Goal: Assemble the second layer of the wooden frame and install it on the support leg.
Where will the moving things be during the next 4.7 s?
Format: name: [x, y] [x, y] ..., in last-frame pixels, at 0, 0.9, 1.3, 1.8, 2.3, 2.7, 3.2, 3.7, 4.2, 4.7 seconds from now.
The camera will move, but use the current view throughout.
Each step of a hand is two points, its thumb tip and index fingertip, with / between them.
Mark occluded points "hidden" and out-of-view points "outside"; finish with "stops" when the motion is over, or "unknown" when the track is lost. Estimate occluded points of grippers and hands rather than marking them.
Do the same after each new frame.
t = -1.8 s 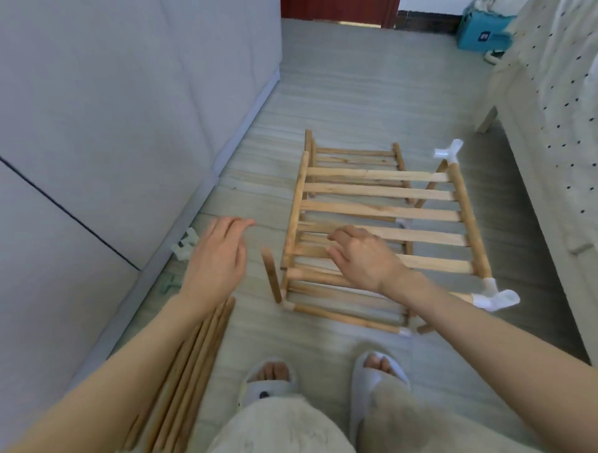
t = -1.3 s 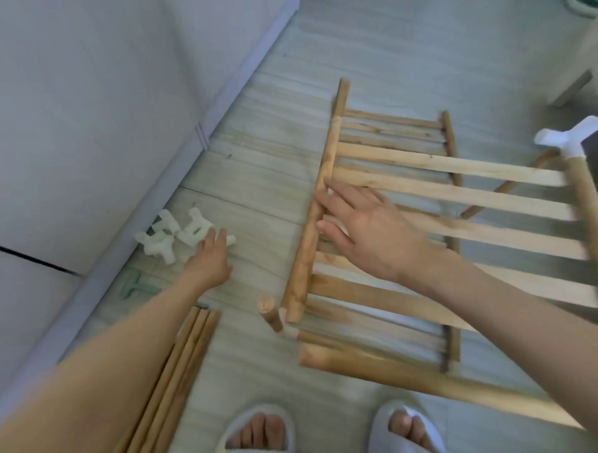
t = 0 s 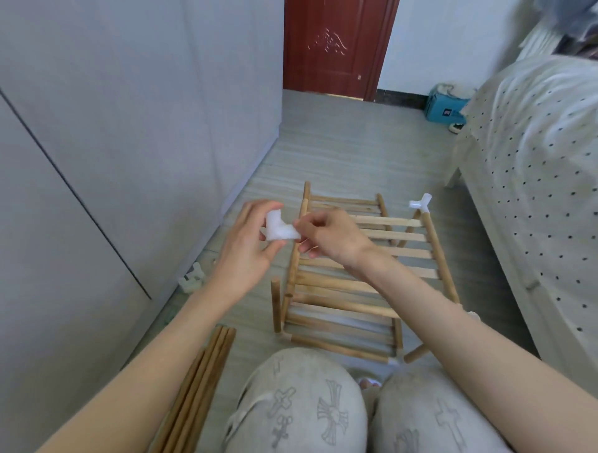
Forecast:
wooden slatted rack frame: [364, 266] [364, 266] [364, 266] [362, 262] [364, 263] [364, 261] [360, 254] [356, 254] [354, 252] [355, 247]
white plastic corner connector: [278, 228] [273, 237] [274, 270] [284, 274] [280, 278] [277, 277] [274, 277] [274, 279] [282, 280] [283, 283]
left hand: [281, 240]/[282, 205] [270, 240]/[271, 226] [269, 273]/[267, 261] [279, 275]/[279, 265] [280, 281]/[276, 284] [272, 281]/[270, 278] [277, 270]/[277, 260] [276, 271]/[281, 266] [288, 273]/[286, 263] [301, 266]/[307, 274]
right hand: [293, 221]/[290, 231] [286, 247]/[283, 243] [314, 279]/[312, 275] [306, 307]/[310, 306] [307, 301]/[310, 301] [306, 295]/[308, 296] [300, 291]/[305, 288] [297, 292]/[301, 288] [297, 294]/[302, 293] [288, 288]/[293, 283]

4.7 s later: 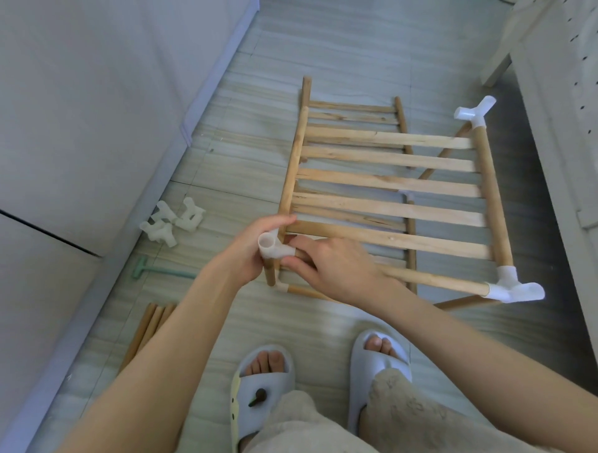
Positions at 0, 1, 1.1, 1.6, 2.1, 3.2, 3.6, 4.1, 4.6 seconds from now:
wooden slatted rack frame: [391, 201] [384, 190] [381, 187] [380, 192] [381, 193] [380, 178] [413, 185] [425, 183] [415, 187]
white plastic corner connector: [273, 247] [292, 257] [296, 262] [291, 258] [292, 261] [313, 261] [424, 284] [430, 290] [484, 297]
left hand: [299, 219]/[306, 230] [299, 207]/[307, 222] [303, 214]/[308, 224] [297, 214]/[304, 227] [296, 231]/[301, 245] [311, 224]/[324, 246] [365, 255]/[370, 249] [405, 277]/[401, 265] [455, 292]/[450, 278]
right hand: [280, 256]/[287, 242] [297, 261]/[303, 248] [301, 267]/[306, 251] [301, 265]/[310, 257] [300, 267]/[312, 262] [323, 266]/[314, 254] [440, 286]/[433, 260] [455, 259]/[452, 262] [490, 254]/[484, 250]

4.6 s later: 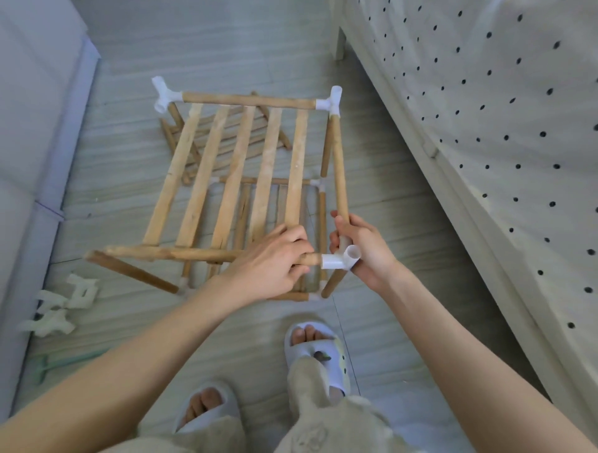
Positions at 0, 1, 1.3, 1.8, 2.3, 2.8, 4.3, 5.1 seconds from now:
white plastic corner connector: [342, 258] [326, 263] [324, 260] [324, 260] [325, 250] [320, 253] hidden hidden
white plastic corner connector: [81, 297] [81, 297] [81, 297] [81, 297] [81, 297] [81, 297] [81, 297] [113, 306]
left hand: [313, 265]/[310, 254] [312, 266]/[289, 267] [307, 272]/[295, 258] [275, 262]/[261, 255] [288, 258]/[273, 252] [243, 263]/[241, 253] [86, 310]/[75, 284] [104, 306]/[106, 300]
right hand: [332, 219]/[327, 217] [326, 222]/[324, 222] [324, 221]/[321, 220] [313, 212]/[323, 230] [313, 202]/[321, 222] [329, 229]/[317, 224] [140, 246]/[146, 234] [141, 249]/[157, 242]

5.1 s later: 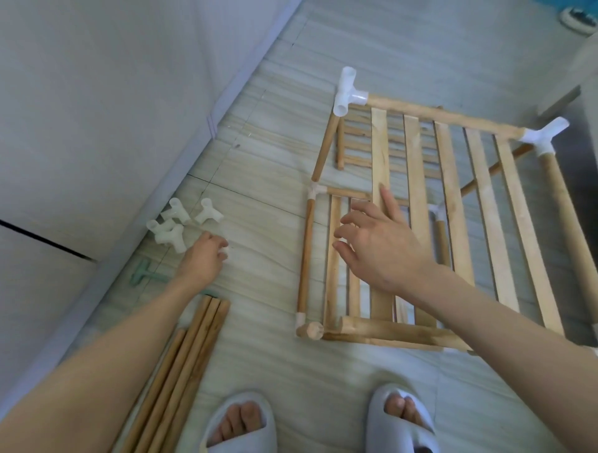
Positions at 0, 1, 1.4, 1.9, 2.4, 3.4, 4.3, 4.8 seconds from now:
white plastic corner connector: [222, 248] [339, 288] [376, 260] [400, 295] [383, 310] hidden hidden [401, 253]
round wooden rod: [198, 369] [198, 369] [214, 341] [222, 300] [257, 252] [314, 205] [343, 191] [363, 208]
left hand: [222, 248]/[223, 241] [212, 334]/[218, 322] [212, 356]/[203, 340] [232, 309]/[240, 310] [286, 235]/[297, 236] [333, 166]/[342, 167] [346, 146]/[350, 150] [303, 179]/[296, 173]
right hand: [331, 239]/[335, 233] [350, 298]/[329, 305] [386, 251]/[351, 259] [403, 299]/[380, 279] [386, 305]/[361, 313] [387, 270]/[369, 271] [384, 275]/[371, 262] [404, 261]/[386, 233]

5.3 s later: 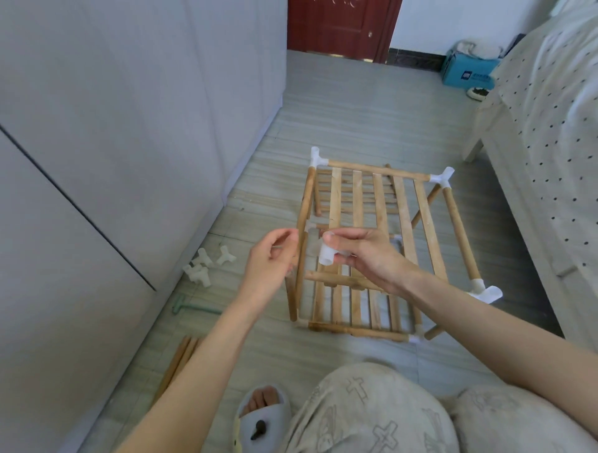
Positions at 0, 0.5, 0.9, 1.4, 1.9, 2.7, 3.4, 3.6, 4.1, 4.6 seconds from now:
white plastic corner connector: [329, 251] [318, 236] [300, 242] [287, 231] [280, 269] [294, 273] [297, 276] [291, 279] [295, 274] [300, 269]
left hand: [295, 232]/[299, 226] [311, 228]/[312, 222] [286, 236]/[293, 228] [285, 245]/[282, 219] [283, 274]/[279, 254] [294, 277]/[295, 258] [298, 286]/[302, 265] [294, 288]/[295, 269] [297, 284]/[296, 261] [301, 274]/[300, 254]
right hand: [325, 237]/[318, 235] [310, 214]/[321, 220] [307, 217]/[299, 216] [299, 238]/[293, 228] [321, 261]/[315, 248] [318, 270]/[312, 273] [291, 247]/[291, 250] [297, 250]/[296, 251] stops

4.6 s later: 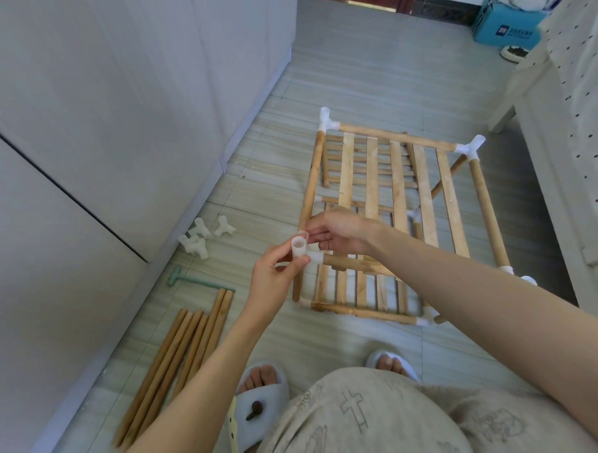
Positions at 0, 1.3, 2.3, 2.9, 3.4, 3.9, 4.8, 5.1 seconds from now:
wooden slatted rack frame: [397, 207] [396, 206] [404, 211] [404, 207] [395, 204] [405, 210] [431, 223] [438, 226]
white plastic corner connector: [304, 248] [300, 253] [293, 250] [300, 250] [306, 252] [310, 242] [315, 252] [319, 247]
round wooden rod: [312, 182] [311, 183] [313, 183] [313, 183] [313, 184] [330, 178] [354, 185] [354, 185]
left hand: [305, 255]/[305, 232] [299, 272]/[296, 241] [298, 247]/[297, 232] [305, 247]/[299, 230] [277, 219]/[290, 212] [281, 210]/[297, 201] [328, 258]/[325, 253] [329, 254]/[324, 250]
right hand: [302, 230]/[300, 230] [298, 232]/[299, 231] [330, 259]/[319, 249] [317, 194]/[316, 210] [307, 173]/[309, 187] [325, 172]/[324, 184] [343, 271]/[344, 266] [344, 272]/[348, 268]

